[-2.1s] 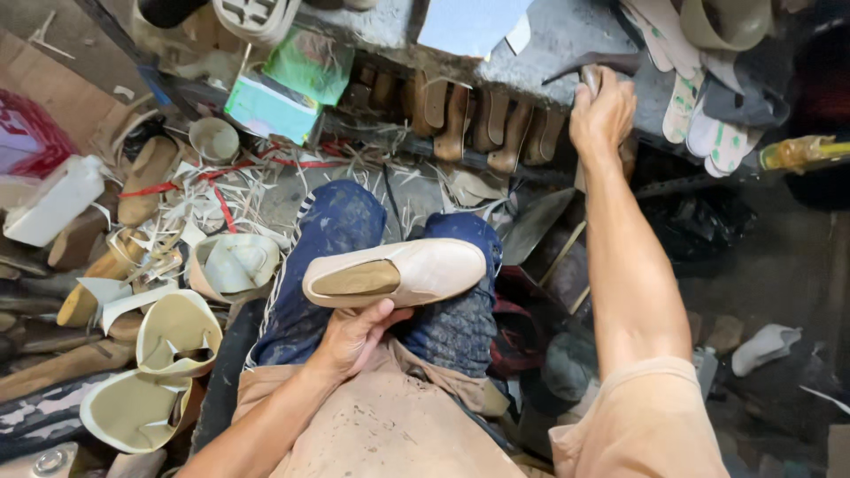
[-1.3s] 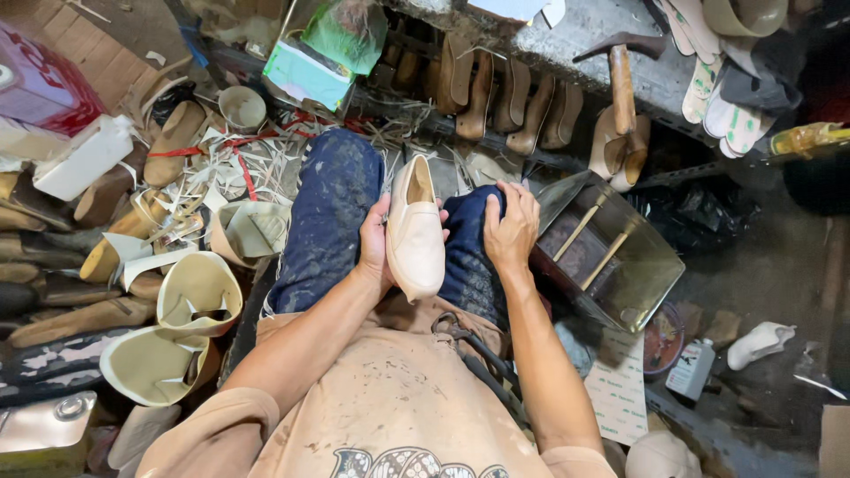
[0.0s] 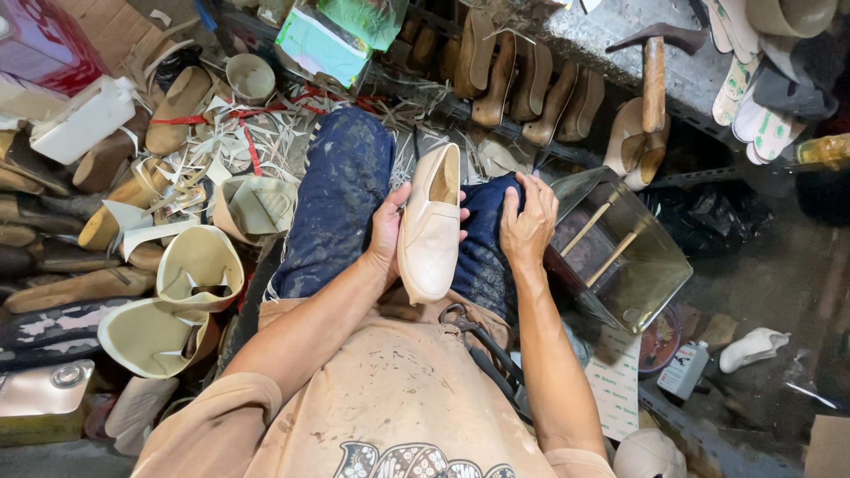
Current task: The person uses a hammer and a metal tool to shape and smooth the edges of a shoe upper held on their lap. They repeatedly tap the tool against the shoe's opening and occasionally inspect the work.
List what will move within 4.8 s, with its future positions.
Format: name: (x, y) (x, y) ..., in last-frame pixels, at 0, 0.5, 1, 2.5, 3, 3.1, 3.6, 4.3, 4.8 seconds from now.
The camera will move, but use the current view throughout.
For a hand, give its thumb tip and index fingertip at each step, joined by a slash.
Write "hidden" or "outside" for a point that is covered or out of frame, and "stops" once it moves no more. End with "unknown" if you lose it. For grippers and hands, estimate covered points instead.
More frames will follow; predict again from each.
cream slip-on shoe on wooden last: (430, 223) (427, 223) (448, 227) (479, 251) (485, 236) (483, 227) (488, 239) (473, 250) (475, 227)
black-handled metal pincers: (486, 345) (486, 345) (476, 346) (555, 284) (545, 335) (580, 321) (540, 280) (551, 291) (565, 300)
left hand: (409, 187)/(450, 184) (413, 192)/(451, 194) (410, 254)/(413, 236) (511, 267)/(533, 219) (500, 244)/(507, 198) (489, 240)/(506, 202) (510, 247)/(524, 208) (517, 267)/(532, 222) (493, 228)/(485, 189)
right hand: (511, 187)/(517, 174) (513, 188)/(520, 174) (488, 348)/(494, 352) (565, 313)/(567, 278) (544, 354)/(543, 328) (600, 325)/(557, 319) (539, 307)/(537, 286) (559, 318)/(562, 304) (558, 318)/(559, 333)

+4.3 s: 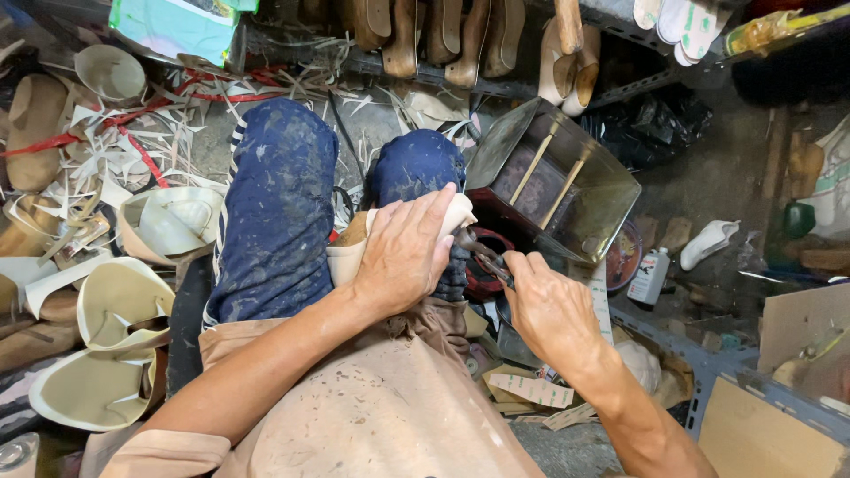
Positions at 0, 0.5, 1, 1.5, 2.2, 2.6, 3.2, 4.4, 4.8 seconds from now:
cream slip-on shoe on wooden last: (398, 232) (391, 208) (384, 205) (403, 225) (401, 217) (413, 224) (416, 235) (360, 259) (367, 263)
black-handled metal pincers: (489, 259) (503, 264) (453, 257) (451, 237) (460, 292) (464, 256) (474, 273) (455, 373) (465, 328)
left hand: (449, 240)/(454, 188) (412, 205)/(392, 163) (376, 180)/(371, 180) (395, 207)/(394, 211) (383, 203)/(384, 203) (407, 244)/(404, 218) (425, 259)/(436, 208) (365, 317)/(376, 279) (371, 322)/(388, 292)
right hand: (505, 282)/(507, 265) (504, 283)/(508, 297) (449, 274)/(446, 285) (455, 253)/(443, 266) (461, 314)/(454, 285) (472, 277)/(443, 276) (486, 294)/(473, 283) (462, 386)/(449, 362) (464, 341)/(465, 358)

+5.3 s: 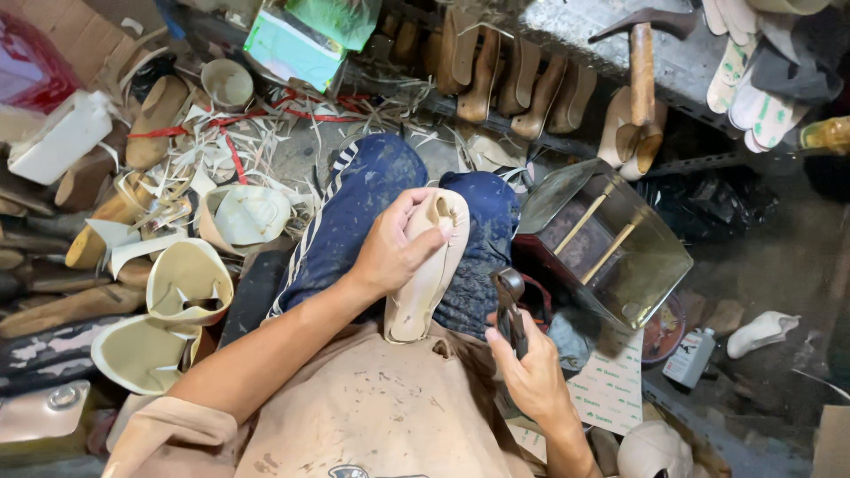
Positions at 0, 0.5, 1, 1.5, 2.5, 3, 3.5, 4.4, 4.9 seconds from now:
cream slip-on shoe on wooden last: (426, 266) (432, 254) (425, 197) (428, 230) (448, 238) (431, 225) (427, 248) (425, 256) (433, 246)
black-handled metal pincers: (510, 313) (501, 189) (555, 234) (460, 298) (484, 297) (485, 367) (466, 354) stops
left hand: (444, 230)/(439, 197) (451, 229)/(451, 185) (443, 221)/(432, 155) (425, 267)/(445, 208) (439, 270)/(471, 228) (429, 245)/(451, 179) (418, 182)/(448, 166) (460, 199)/(458, 190) (443, 226)/(460, 175)
right hand: (493, 332)/(492, 322) (456, 210)/(483, 197) (528, 239)/(509, 247) (463, 316)/(474, 334) (497, 325)/(488, 285) (482, 383)/(478, 382) (451, 215)/(473, 211) (467, 211)/(467, 213) (460, 217)/(473, 205)

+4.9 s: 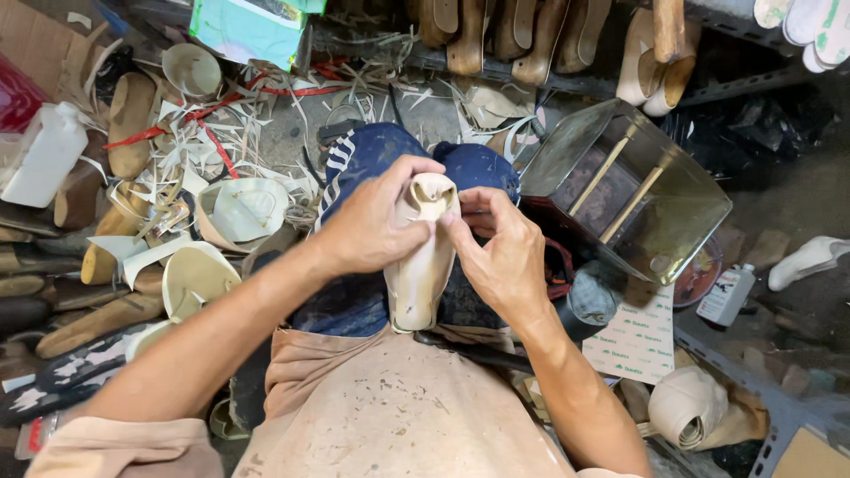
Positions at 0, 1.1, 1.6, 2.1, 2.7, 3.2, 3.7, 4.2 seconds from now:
cream slip-on shoe on wooden last: (421, 252) (416, 214) (434, 260) (457, 314) (542, 231) (532, 300) (439, 223) (423, 186)
black-handled metal pincers: (475, 352) hidden hidden hidden hidden (557, 326) (538, 318) (534, 314)
left hand: (428, 230)/(443, 165) (407, 278)/(385, 195) (327, 275)/(325, 204) (438, 369)/(449, 233) (534, 247)/(558, 217) (493, 334)/(525, 181) (404, 187)/(474, 169) (390, 152)/(450, 151)
right hand: (447, 216)/(461, 198) (461, 190)/(435, 168) unknown

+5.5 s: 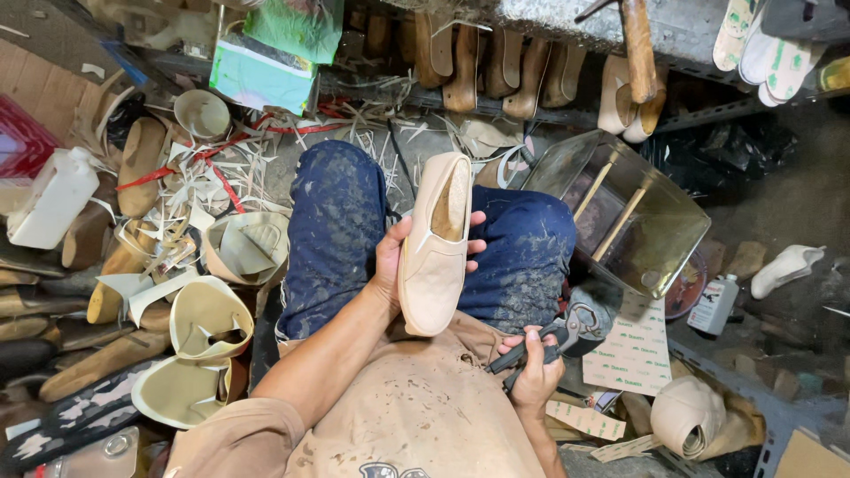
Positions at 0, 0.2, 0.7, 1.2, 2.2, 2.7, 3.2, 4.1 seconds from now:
cream slip-on shoe on wooden last: (434, 244) (434, 244) (453, 266) (450, 257) (485, 245) (494, 252) (499, 288) (480, 301)
black-handled metal pincers: (545, 343) (546, 341) (546, 336) (525, 187) (516, 313) (513, 351) (528, 376) (511, 380)
left hand: (410, 220)/(467, 205) (407, 220)/(465, 203) (411, 247)/(471, 261) (435, 223)/(437, 202) (502, 267)/(499, 198) (501, 276)/(514, 227) (485, 317)/(524, 284) (478, 369)/(471, 279)
right hand: (535, 333)/(524, 331) (535, 332)/(525, 330) (528, 329)/(522, 323) (481, 218)/(505, 206) (510, 333)/(488, 314) (519, 396)/(454, 350) (539, 424)/(491, 389) (494, 383)/(484, 384)

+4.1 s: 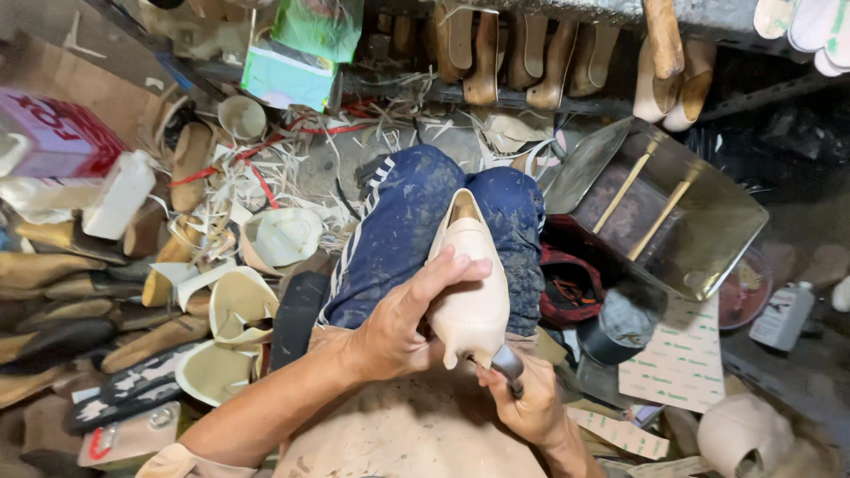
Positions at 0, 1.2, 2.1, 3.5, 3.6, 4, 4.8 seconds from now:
cream slip-on shoe on wooden last: (466, 281) (488, 243) (498, 257) (458, 213) (468, 227) (479, 240) (461, 231)
black-handled metal pincers: (510, 372) (528, 308) (566, 345) (486, 286) (502, 305) (523, 337) (482, 312)
left hand: (462, 351)/(457, 259) (493, 272)/(521, 234) (482, 306)/(541, 263) (447, 236)/(473, 186) (459, 251)/(486, 198) (474, 279)/(503, 236) (462, 266)/(476, 221)
right hand: (490, 372)/(483, 374) (518, 325)/(520, 313) (563, 359)/(558, 323) (492, 323)/(450, 293) (510, 347)/(460, 315) (520, 363)/(493, 354) (475, 328)/(471, 350)

